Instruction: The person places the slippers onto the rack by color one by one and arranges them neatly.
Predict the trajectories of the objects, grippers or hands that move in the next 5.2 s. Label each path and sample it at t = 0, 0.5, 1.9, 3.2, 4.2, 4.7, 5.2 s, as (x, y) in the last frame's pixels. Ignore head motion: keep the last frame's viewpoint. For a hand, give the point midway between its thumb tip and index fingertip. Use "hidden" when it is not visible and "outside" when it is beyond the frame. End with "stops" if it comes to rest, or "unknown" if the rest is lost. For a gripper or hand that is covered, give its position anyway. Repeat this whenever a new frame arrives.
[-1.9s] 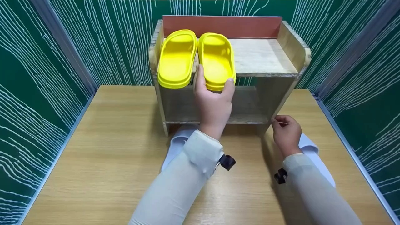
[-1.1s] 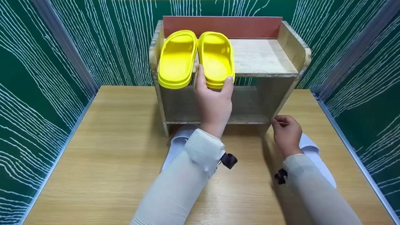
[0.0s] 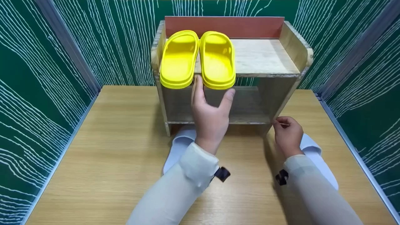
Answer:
left hand: (223, 80) (212, 102) (181, 144) (181, 161) (184, 165) stops

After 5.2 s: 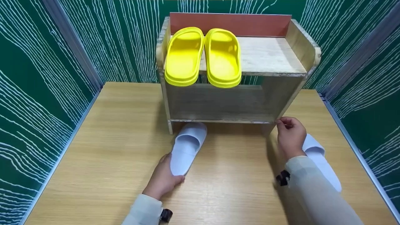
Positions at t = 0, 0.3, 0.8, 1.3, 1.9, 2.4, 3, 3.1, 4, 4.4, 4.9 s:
white slipper: (188, 149) (187, 148) (187, 150) (193, 157) (197, 160) (198, 150) (192, 131) (192, 130) (186, 116) (186, 112) (187, 107)
left hand: (187, 163) (185, 162) (182, 160) (184, 164) (184, 166) (183, 157) (181, 143) (182, 141) (186, 128) (189, 124) (192, 118)

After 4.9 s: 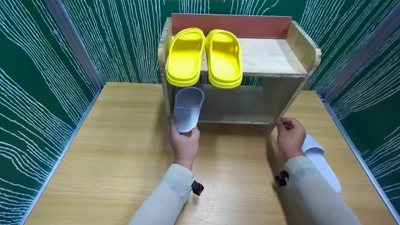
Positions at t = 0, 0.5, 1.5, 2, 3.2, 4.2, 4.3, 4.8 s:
left hand: (192, 118) (196, 115) (197, 111) (196, 114) (172, 118) (178, 118) stops
right hand: (286, 119) (287, 119) (286, 120) (285, 121) (285, 122) (294, 128) (295, 129) (311, 139)

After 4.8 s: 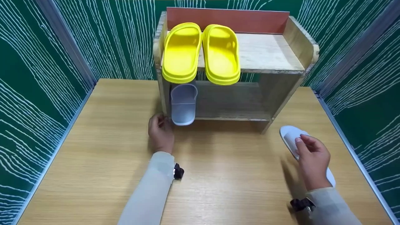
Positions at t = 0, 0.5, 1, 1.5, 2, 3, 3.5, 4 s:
white slipper: (298, 148) (298, 148) (298, 148) (298, 148) (298, 148) (309, 154) stops
right hand: (307, 134) (328, 145) (349, 157) (356, 164) (355, 167) (336, 171) stops

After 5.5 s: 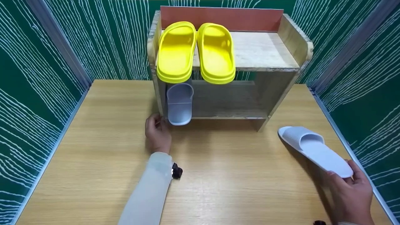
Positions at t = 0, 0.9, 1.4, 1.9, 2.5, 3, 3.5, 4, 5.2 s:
white slipper: (316, 151) (321, 157) (314, 156) (298, 150) (280, 135) (266, 125) (256, 116) (245, 110) (223, 101)
right hand: (347, 163) (361, 171) (362, 170) (344, 163) (321, 149) (303, 138) (289, 129) (274, 122) (243, 110)

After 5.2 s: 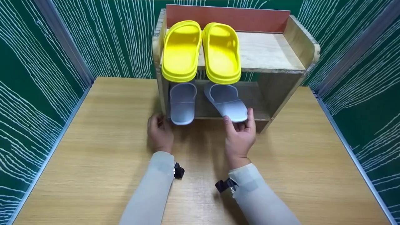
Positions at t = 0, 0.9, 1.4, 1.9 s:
white slipper: (226, 101) (215, 98) (211, 100) (210, 102)
right hand: (247, 111) (231, 108) (224, 112) (221, 114)

